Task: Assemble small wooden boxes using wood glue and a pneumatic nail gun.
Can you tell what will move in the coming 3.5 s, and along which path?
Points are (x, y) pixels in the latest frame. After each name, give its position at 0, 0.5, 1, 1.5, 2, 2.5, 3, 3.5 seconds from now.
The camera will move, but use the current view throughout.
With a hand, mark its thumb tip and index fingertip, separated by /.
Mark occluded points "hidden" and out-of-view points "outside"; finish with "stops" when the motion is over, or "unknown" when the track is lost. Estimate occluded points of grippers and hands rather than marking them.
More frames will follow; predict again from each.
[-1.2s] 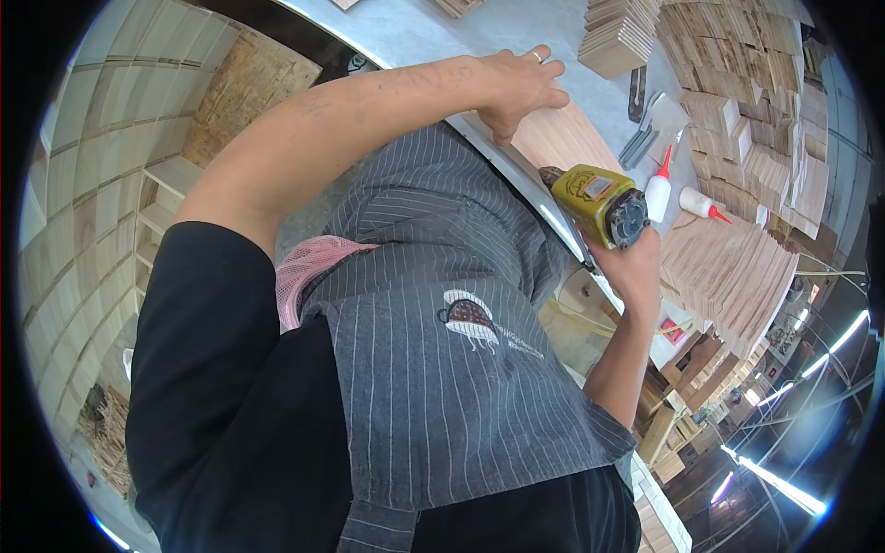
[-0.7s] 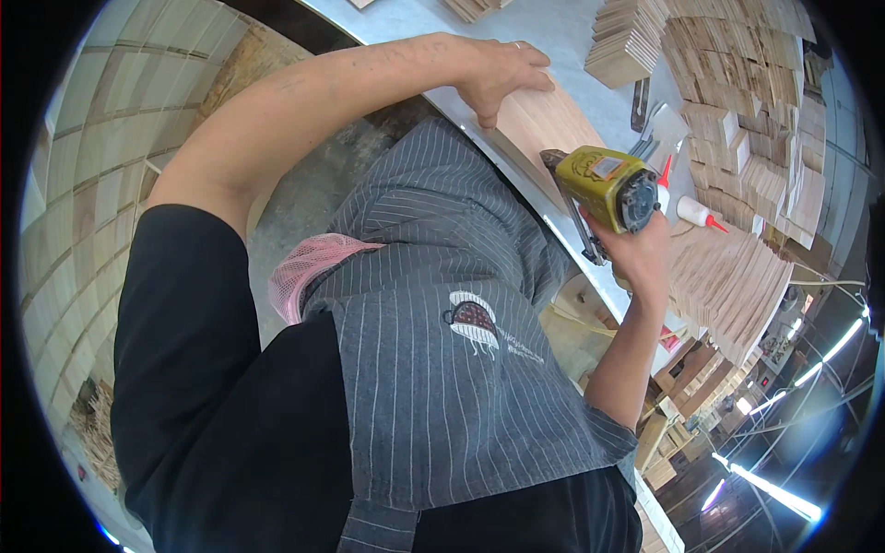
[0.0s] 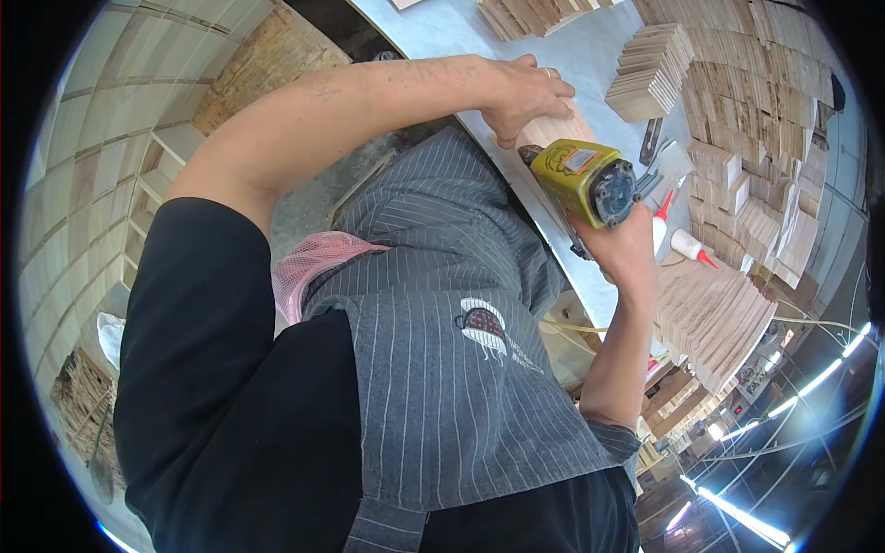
yellow pneumatic nail gun: (582, 181) (613, 153) (607, 152) (631, 139) (624, 136) (657, 249) (646, 253) (647, 249)
small wooden box: (553, 138) (554, 172) (556, 172) (559, 171) (556, 171) (550, 171) (544, 174) (541, 174)
left hand: (498, 138)/(565, 114) (529, 142)/(500, 145) (529, 142)/(505, 149) (523, 143)/(503, 151) (519, 145)/(496, 152) (550, 225)/(590, 197) (538, 223)/(588, 199) (535, 224)/(586, 199)
right hand: (567, 207)/(582, 187) (596, 182)/(614, 160) (595, 177)/(608, 162) (614, 163)/(632, 146) (609, 161)/(627, 143) (639, 260)/(652, 253) (629, 267)/(641, 259) (630, 263)/(643, 255)

